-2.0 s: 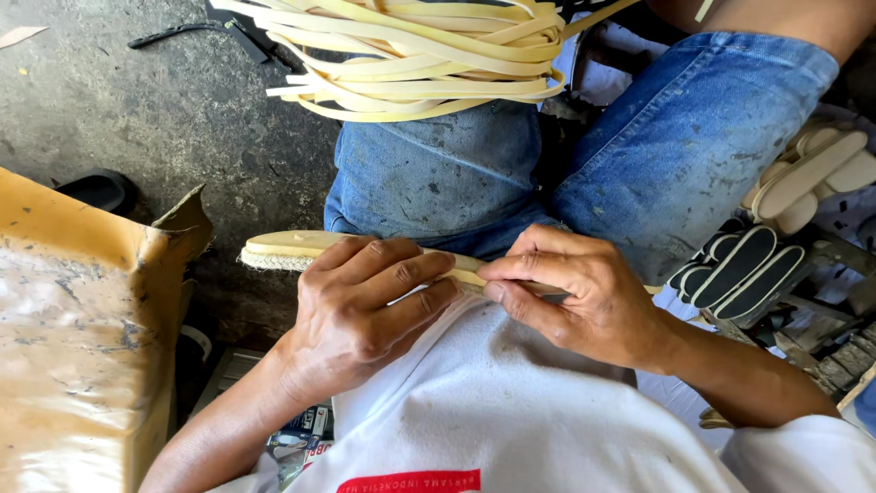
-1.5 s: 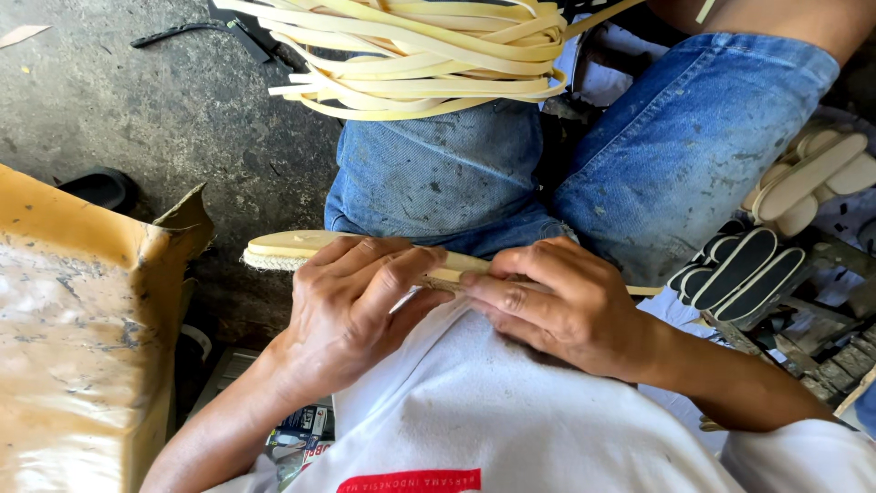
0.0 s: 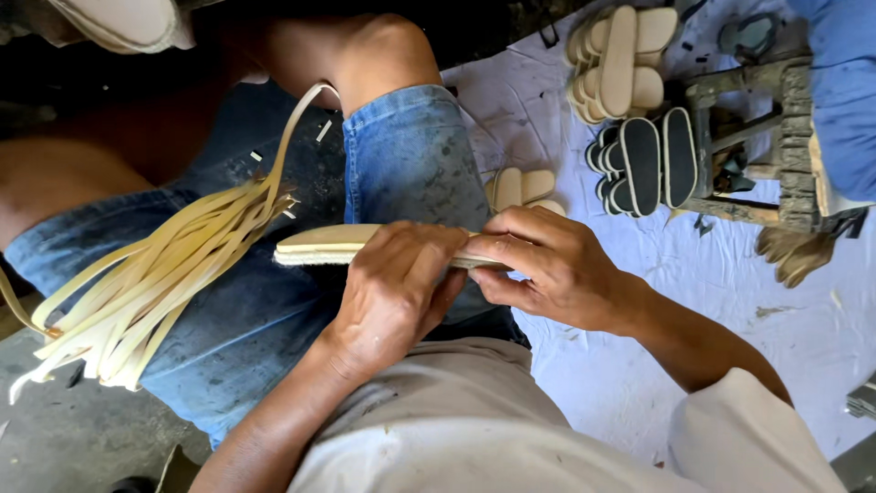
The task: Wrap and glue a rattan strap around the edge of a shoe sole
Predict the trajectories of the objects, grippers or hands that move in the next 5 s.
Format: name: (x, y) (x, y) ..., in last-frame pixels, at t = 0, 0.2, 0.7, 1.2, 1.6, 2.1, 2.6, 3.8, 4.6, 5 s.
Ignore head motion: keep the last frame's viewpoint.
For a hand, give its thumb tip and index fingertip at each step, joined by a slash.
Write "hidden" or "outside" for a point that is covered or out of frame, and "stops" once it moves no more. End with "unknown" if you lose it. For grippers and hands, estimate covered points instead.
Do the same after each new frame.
beige shoe sole: (404, 246) (406, 240) (400, 239) (398, 239) (394, 241) (349, 230) (320, 206) (352, 185) (489, 260) (489, 254)
single rattan strap: (465, 259) (475, 248) (483, 253) (479, 250) (466, 252) (438, 249) (421, 255) (446, 241) (499, 243) (502, 244)
left hand: (469, 259)/(471, 236) (470, 260)/(472, 239) (480, 264)/(476, 240) (479, 263)/(473, 238) (458, 259)/(455, 242) (436, 262)/(415, 236) (405, 260)/(400, 246) (446, 256)/(420, 217) (484, 275)/(499, 231) (484, 275)/(492, 222)
right hand: (474, 258)/(460, 250) (489, 256)/(478, 240) (512, 252)/(490, 249) (508, 254)/(487, 248) (491, 261)/(479, 252) (445, 277)/(458, 246) (444, 277)/(429, 244) (487, 278)/(456, 241) (540, 279)/(512, 220) (549, 279)/(517, 227)

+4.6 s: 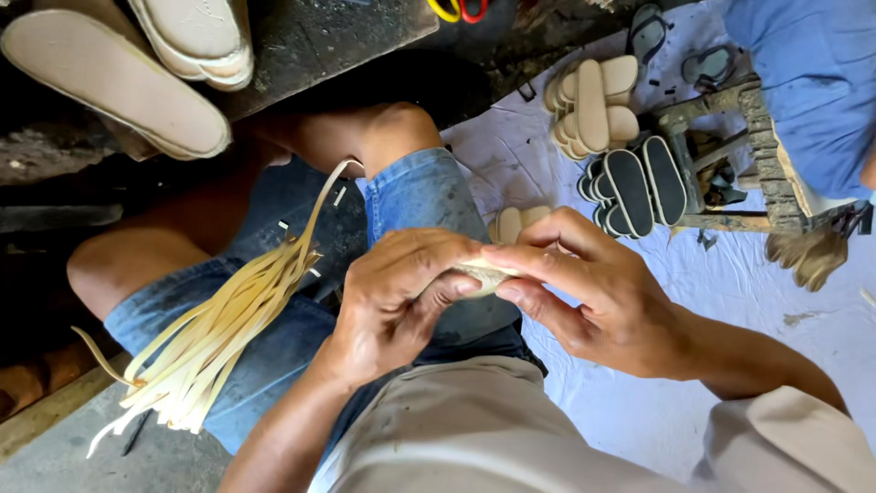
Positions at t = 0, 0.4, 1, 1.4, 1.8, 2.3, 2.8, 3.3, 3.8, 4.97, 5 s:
beige shoe sole: (476, 277) (476, 273) (480, 274) (495, 281) (493, 281) (472, 263) (458, 261) (420, 244) (411, 274) (386, 311) (374, 310)
single rattan strap: (482, 264) (484, 265) (496, 274) (532, 296) (524, 295) (489, 263) (463, 252) (442, 264) (416, 269) (388, 306) (375, 305)
left hand: (473, 286)/(481, 255) (476, 289)/(475, 250) (497, 308)/(479, 257) (527, 326)/(520, 283) (517, 325)/(509, 279) (490, 287)/(478, 248) (479, 277)/(434, 246) (454, 275)/(418, 256) (440, 298)/(392, 257) (372, 325)/(383, 288) (362, 326)/(371, 285)
right hand: (517, 288)/(488, 247) (520, 285)/(493, 251) (536, 284)/(516, 274) (570, 308)/(533, 281) (562, 306)/(524, 288) (511, 278)/(489, 261) (503, 267)/(472, 247) (476, 277)/(446, 259) (447, 294)/(422, 270) (414, 335)/(400, 308) (402, 336)/(389, 309)

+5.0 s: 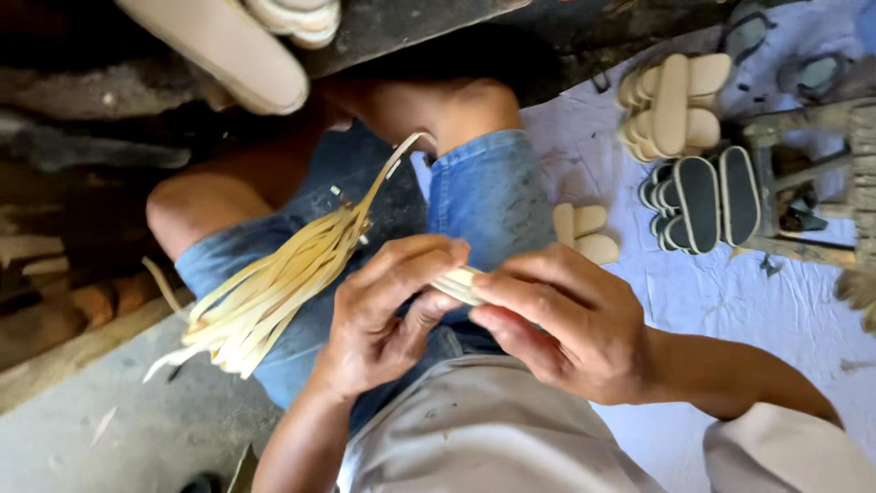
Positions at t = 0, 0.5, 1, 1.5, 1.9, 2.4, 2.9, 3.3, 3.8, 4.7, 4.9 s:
beige shoe sole: (461, 285) (399, 317) (387, 304) (339, 373) (330, 411) (336, 406) (343, 394) (345, 391) (354, 384) (357, 383) (363, 380)
single rattan strap: (463, 279) (394, 309) (383, 297) (326, 372) (328, 410) (332, 404) (338, 395) (346, 397) (348, 394) (353, 392) (362, 386)
left hand: (448, 299)/(460, 259) (379, 330)/(391, 293) (371, 317)/(384, 280) (330, 389)/(337, 360) (340, 425)/(331, 391) (336, 422)/(334, 391) (335, 417)/(334, 386) (344, 419)/(343, 407) (350, 414)/(354, 396) (350, 418)/(357, 395) (372, 399)/(360, 389)
right hand: (487, 316)/(478, 286) (416, 314)/(399, 299) (422, 310)/(393, 291) (356, 374)/(321, 363) (342, 416)/(318, 405) (349, 398)/(326, 396) (369, 387)/(335, 389) (370, 388)/(345, 386) (373, 381)/(355, 382) (377, 382)/(367, 378) (382, 376)/(369, 376)

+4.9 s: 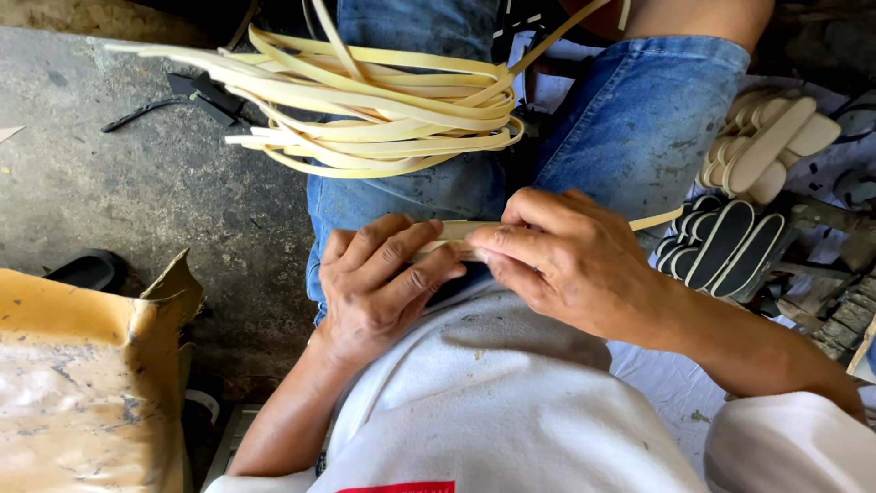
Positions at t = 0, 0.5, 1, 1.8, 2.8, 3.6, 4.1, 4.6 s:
beige shoe sole: (463, 240) (483, 238) (486, 238) (486, 238) (482, 242) (336, 224) (444, 218) (511, 220)
single rattan strap: (458, 246) (480, 249) (486, 244) (483, 246) (477, 244) (358, 226) (444, 241) (518, 231)
left hand: (461, 266)/(460, 248) (458, 270)/(467, 262) (472, 260)/(476, 251) (468, 266)/(472, 259) (472, 264)/(448, 222) (308, 190)/(241, 117) (417, 266)/(380, 237) (498, 239)/(487, 217)
right hand: (488, 246)/(473, 239) (510, 255)/(494, 242) (514, 247)/(500, 234) (528, 248)/(498, 240) (514, 260)/(505, 238) (389, 248)/(365, 224) (488, 251)/(467, 223) (557, 244)/(535, 224)

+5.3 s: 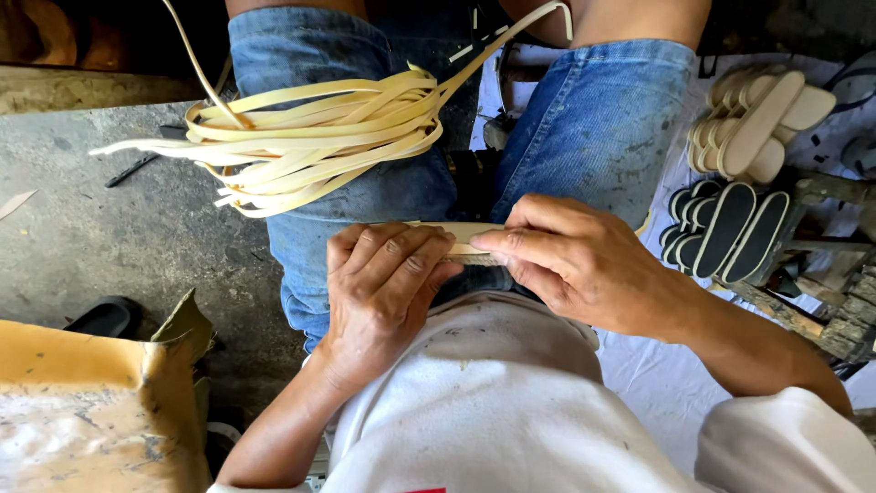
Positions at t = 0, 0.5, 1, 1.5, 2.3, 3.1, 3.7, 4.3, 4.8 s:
beige shoe sole: (463, 241) (465, 239) (462, 239) (469, 238) (475, 235) (478, 236) (481, 236) (414, 271) (289, 323)
single rattan strap: (465, 251) (465, 248) (464, 249) (469, 247) (481, 245) (504, 249) (505, 250) (440, 283) (337, 326)
left hand: (461, 263)/(451, 242) (463, 260)/(455, 243) (464, 257)/(457, 239) (446, 249)/(470, 250) (444, 249)/(469, 247) (499, 263)/(502, 257) (485, 261)/(505, 254) (373, 300)/(356, 291) (314, 345)/(311, 337)
right hand: (507, 249)/(474, 241) (507, 245)/(471, 240) (501, 246)/(473, 241) (510, 250)/(478, 240) (515, 250)/(492, 241) (528, 257)/(510, 241) (537, 257)/(518, 250) (484, 295)/(473, 272) (359, 350)/(340, 308)

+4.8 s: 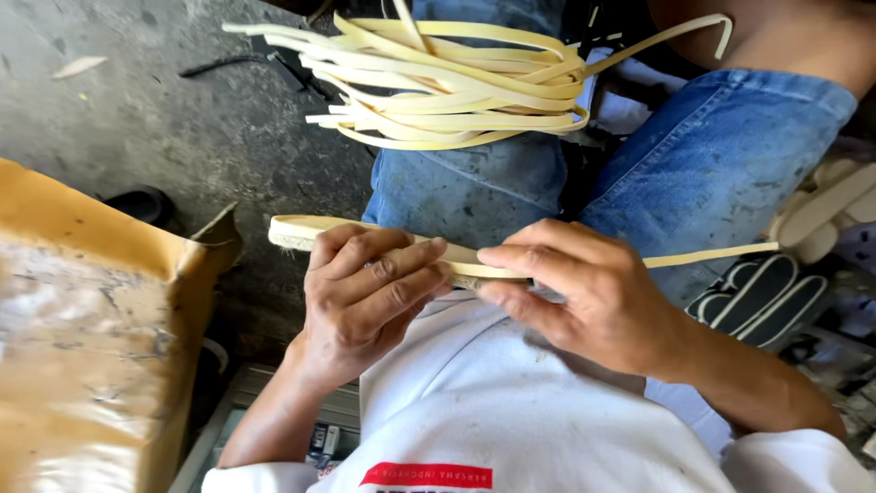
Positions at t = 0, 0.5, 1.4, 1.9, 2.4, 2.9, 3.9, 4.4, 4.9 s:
beige shoe sole: (424, 253) (413, 251) (424, 256) (429, 254) (430, 255) (427, 269) (438, 263) (574, 251) (773, 256)
single rattan strap: (472, 270) (459, 268) (470, 275) (480, 275) (468, 274) (490, 284) (476, 279) (656, 317) (804, 302)
left hand: (445, 281)/(443, 273) (439, 283)/(442, 274) (452, 300)/(465, 292) (464, 289)/(460, 289) (461, 286)/(463, 279) (474, 301)/(466, 297) (455, 287)/(466, 286) (606, 334)/(619, 317) (793, 315)/(809, 285)
right hand: (489, 300)/(481, 253) (497, 282)/(466, 259) (490, 288)/(470, 272) (506, 289)/(488, 267) (487, 284)/(468, 272) (504, 315)/(505, 265) (507, 294)/(483, 273) (643, 336)/(676, 273) (777, 331)/(829, 290)

